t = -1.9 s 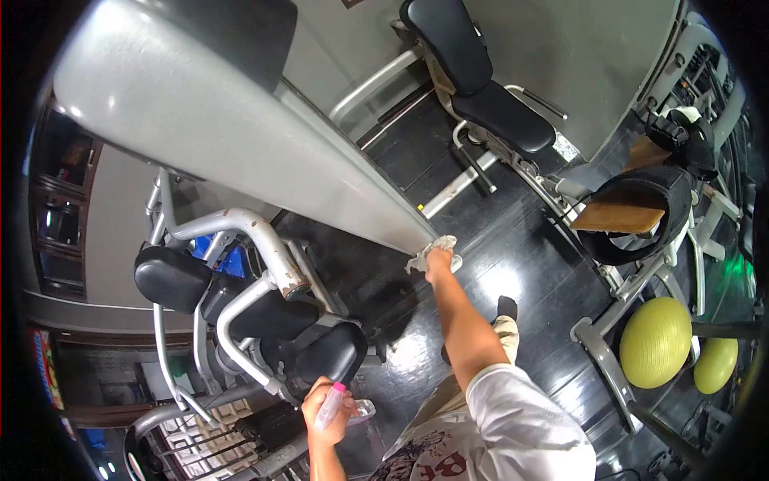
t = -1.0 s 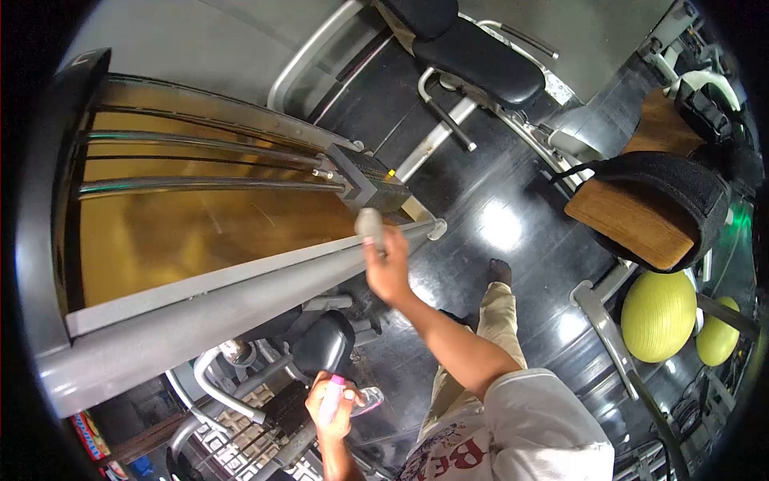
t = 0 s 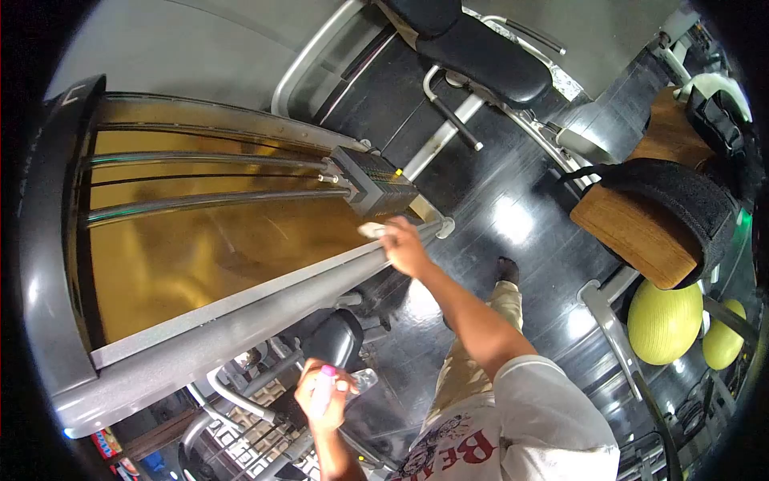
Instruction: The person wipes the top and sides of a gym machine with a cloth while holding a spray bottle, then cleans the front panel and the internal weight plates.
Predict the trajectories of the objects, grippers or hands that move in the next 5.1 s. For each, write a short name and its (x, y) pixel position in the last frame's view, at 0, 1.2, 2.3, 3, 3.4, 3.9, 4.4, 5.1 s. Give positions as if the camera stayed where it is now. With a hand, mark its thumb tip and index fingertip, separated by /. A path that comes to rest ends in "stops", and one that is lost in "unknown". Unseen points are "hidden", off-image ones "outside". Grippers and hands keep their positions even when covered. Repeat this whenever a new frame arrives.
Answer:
white cleaning cloth: (374, 230) (385, 245) (431, 218) (430, 222) (340, 249) (306, 256) (257, 277) (277, 293)
clear spray bottle with pink nozzle: (335, 387) (378, 351) (406, 321) (403, 320) (380, 334) (303, 428) (261, 471) (235, 474)
left hand: (343, 378)/(338, 376) (385, 344)/(381, 345) (411, 314)/(410, 319) (416, 313)/(407, 315) (389, 336)/(378, 330) (292, 442)/(286, 423) (255, 476)/(254, 459) (226, 474)/(228, 461)
right hand: (380, 238)/(376, 230) (395, 258)/(391, 247) (431, 226)/(432, 222) (430, 232)/(429, 223) (358, 266)/(345, 245) (319, 265)/(299, 256) (280, 294)/(253, 281) (305, 312)/(266, 300)

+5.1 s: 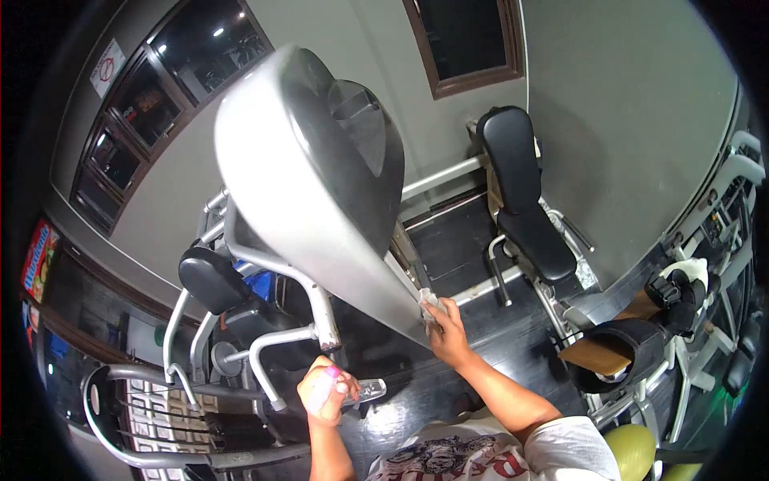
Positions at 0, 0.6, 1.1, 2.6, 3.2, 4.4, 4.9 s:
white cleaning cloth: (429, 303) (407, 286) (195, 120) (183, 144) (228, 268) (390, 310) (423, 331)
clear spray bottle with pink nozzle: (345, 388) (301, 393) (296, 389) (304, 415) (305, 419) (308, 433) (312, 441)
left hand: (342, 383)/(343, 378) (309, 385)/(313, 380) (308, 384)/(312, 380) (317, 411)/(321, 406) (315, 413)/(318, 410) (315, 426)/(315, 424) (318, 433)/(319, 431)
right hand: (432, 321)/(426, 302) (405, 298)/(396, 281) (210, 131)/(186, 116) (219, 159)/(190, 158) (254, 280)/(222, 258) (368, 342)/(372, 330) (415, 356)/(417, 347)

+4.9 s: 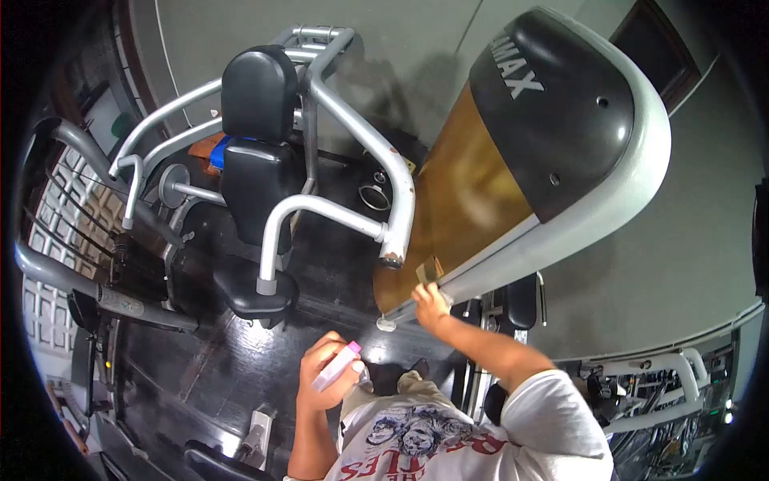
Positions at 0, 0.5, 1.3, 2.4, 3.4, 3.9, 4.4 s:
white cleaning cloth: (442, 296) (475, 287) (524, 259) (634, 60) (666, 100) (645, 82) (642, 62)
clear spray bottle with pink nozzle: (338, 367) (356, 352) (401, 347) (428, 326) (515, 282) (519, 228) (480, 62)
left hand: (357, 360)/(353, 356) (378, 351)/(374, 343) (426, 350)/(423, 344) (454, 328)/(450, 324) (542, 276)/(531, 265) (554, 244)/(534, 222) (527, 88)/(518, 61)
right hand: (421, 313)/(425, 305) (443, 303)/(446, 293) (497, 289)/(496, 270) (648, 80)/(645, 45) (673, 115)/(674, 90) (661, 91)/(651, 71) (655, 70)/(652, 58)

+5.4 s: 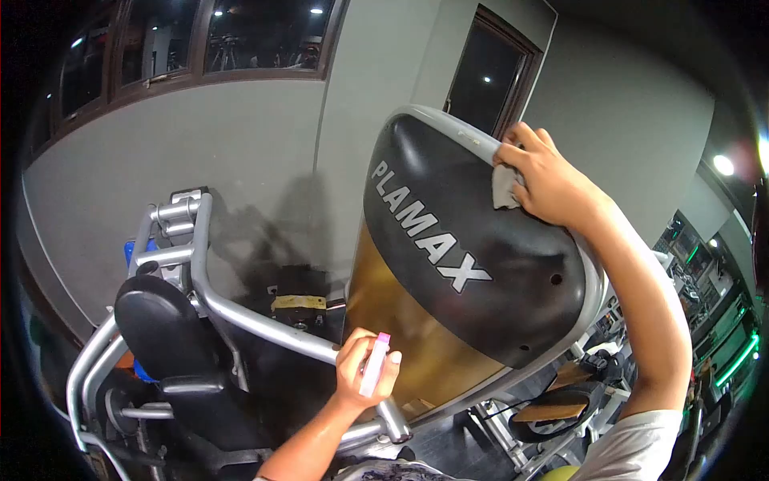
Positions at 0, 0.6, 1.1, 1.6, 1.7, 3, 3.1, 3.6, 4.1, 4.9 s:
white cleaning cloth: (506, 185) (467, 155) (530, 201) (418, 123) (416, 124) (486, 199) (503, 266) (503, 190) (487, 228) (481, 185)
clear spray bottle with pink nozzle: (375, 364) (358, 374) (352, 377) (359, 371) (362, 371) (363, 369) (359, 369) (364, 373) (366, 378) (357, 371)
left hand: (397, 354)/(385, 350) (376, 363)/(367, 361) (376, 367)/(365, 360) (376, 362)/(369, 356) (378, 362)/(371, 357) (382, 362)/(374, 361) (378, 361)/(370, 363) (383, 367)/(376, 367) (386, 371)/(378, 370) (374, 361)/(368, 363)
right hand: (518, 184)/(499, 161) (475, 169)/(478, 153) (541, 213)/(538, 199) (419, 117)/(423, 112) (418, 119)/(420, 112) (514, 224)/(512, 215) (530, 301)/(526, 287) (528, 223)/(530, 217) (508, 255)/(506, 229) (498, 215)/(489, 200)

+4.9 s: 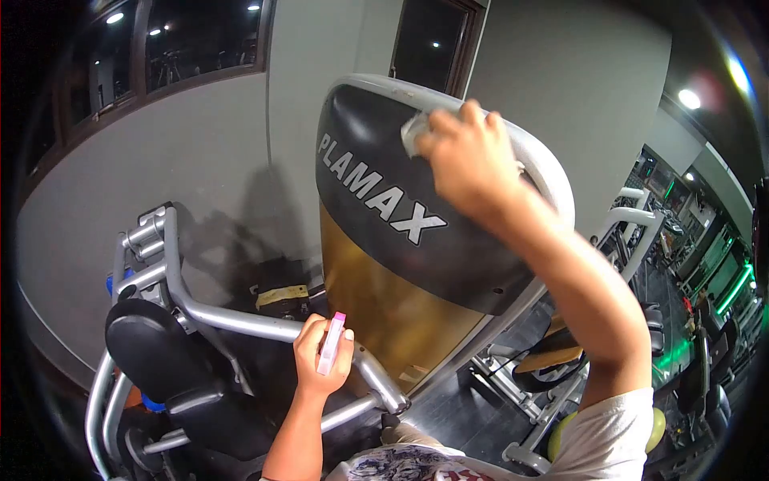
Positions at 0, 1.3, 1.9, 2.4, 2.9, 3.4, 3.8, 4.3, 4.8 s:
white cleaning cloth: (417, 132) (475, 177) (508, 197) (516, 242) (463, 320) (424, 289) (455, 135) (373, 131) (402, 285)
clear spray bottle with pink nozzle: (332, 344) (322, 351) (322, 355) (320, 354) (324, 356) (319, 352) (315, 348) (316, 345) (307, 347)
left hand: (346, 331)/(341, 334) (342, 339)/(334, 340) (341, 344)/(336, 342) (341, 343)/(335, 340) (344, 343)/(339, 339) (336, 339)/(330, 338) (329, 336)/(325, 333) (332, 333)/(325, 333) (324, 334)/(317, 333)
right hand: (439, 159)/(428, 146) (502, 232)/(484, 203) (516, 244)/(511, 221) (521, 274)/(522, 267) (471, 346)/(464, 333) (426, 328)/(414, 309) (485, 163)/(470, 147) (410, 157)/(396, 138) (388, 321)/(383, 309)

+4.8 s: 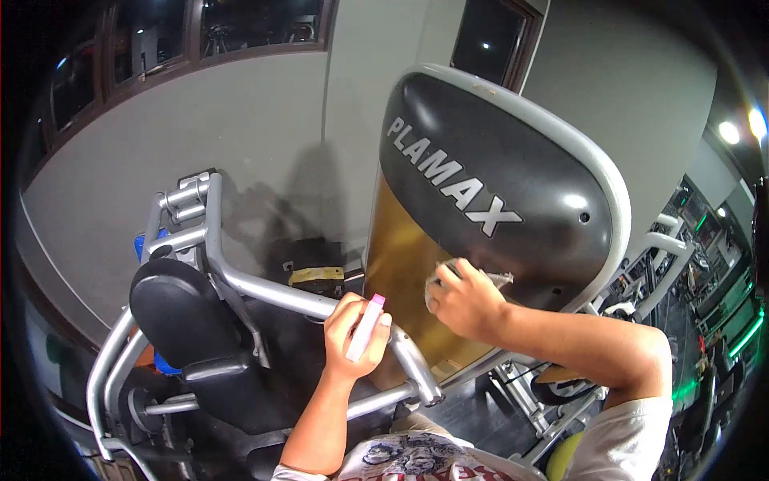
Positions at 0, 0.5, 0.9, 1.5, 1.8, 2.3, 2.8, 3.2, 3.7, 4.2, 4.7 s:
white cleaning cloth: (463, 277) (451, 187) (459, 116) (414, 182) (461, 115) (452, 171) (396, 96) (421, 121) (454, 147) (394, 82) (420, 159)
clear spray bottle with pink nozzle: (367, 327) (366, 327) (370, 326) (364, 322) (361, 326) (360, 324) (385, 327) (387, 329) (390, 341) (388, 333) (384, 333)
left hand: (386, 316)/(379, 314) (384, 314)/(377, 313) (386, 316)/(379, 315) (379, 312)/(372, 313) (378, 315)/(372, 316) (377, 315)/(372, 307) (396, 329)/(393, 309) (394, 329)/(393, 318) (401, 340)/(399, 326) (397, 332)/(394, 315) (390, 331)/(391, 321)
right hand: (445, 310)/(440, 298) (477, 218)/(461, 207) (486, 141)/(475, 132) (445, 197)/(435, 188) (471, 164)/(469, 132) (470, 168)/(441, 150) (406, 98)/(393, 84) (455, 145)/(428, 124) (465, 154)/(455, 132) (395, 91)/(399, 73) (442, 165)/(430, 148)

